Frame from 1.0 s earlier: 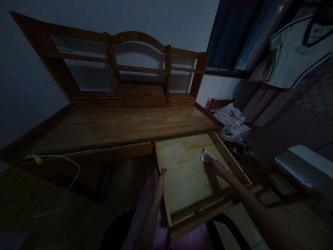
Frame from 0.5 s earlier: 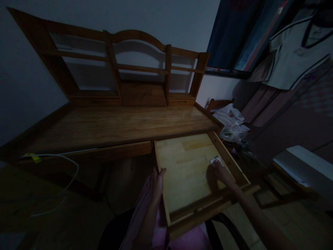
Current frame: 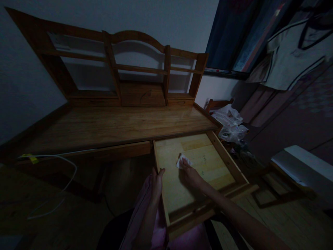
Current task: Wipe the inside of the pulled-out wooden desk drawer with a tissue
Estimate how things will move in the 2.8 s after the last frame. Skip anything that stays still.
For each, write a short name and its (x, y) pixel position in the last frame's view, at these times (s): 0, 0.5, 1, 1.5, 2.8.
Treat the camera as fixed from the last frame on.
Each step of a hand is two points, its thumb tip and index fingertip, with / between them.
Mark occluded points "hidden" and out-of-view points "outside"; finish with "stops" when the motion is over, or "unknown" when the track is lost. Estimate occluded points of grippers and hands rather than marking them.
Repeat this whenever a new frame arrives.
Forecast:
white tissue: (182, 162) (202, 154) (214, 151) (203, 150) (211, 148)
right hand: (187, 176)/(179, 161) (207, 164)/(200, 153) (217, 160)/(213, 151) (202, 159)/(202, 146) (214, 155)/(212, 147)

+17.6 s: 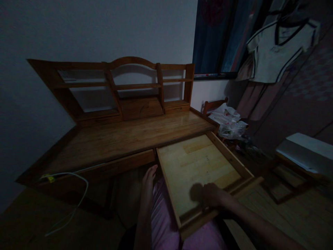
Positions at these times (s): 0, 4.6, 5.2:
white tissue: hidden (162, 160) (177, 200)
left hand: (154, 171)/(159, 165) (165, 172)/(166, 173) (177, 219)/(178, 218)
right hand: (203, 204)/(196, 200) (202, 181)/(197, 180) (202, 182)/(196, 181)

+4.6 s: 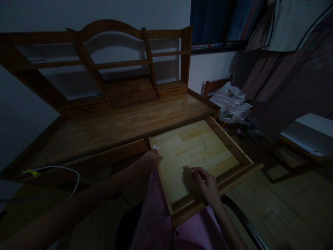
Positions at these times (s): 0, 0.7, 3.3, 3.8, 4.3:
white tissue: (155, 149) (170, 188) hidden hidden hidden
left hand: (158, 161)/(159, 162) (169, 206)/(170, 205) (158, 153)/(157, 155) (158, 153)/(157, 155) (164, 175)/(164, 175)

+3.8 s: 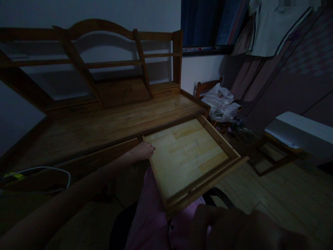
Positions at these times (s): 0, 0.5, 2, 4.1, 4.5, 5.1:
white tissue: hidden hidden (153, 160) (169, 201) (161, 164) (149, 151)
left hand: (152, 151)/(151, 153) (158, 172)/(158, 172) (157, 176)/(158, 176) (170, 193)/(170, 197) (160, 150)/(162, 154) (155, 161)/(155, 162)

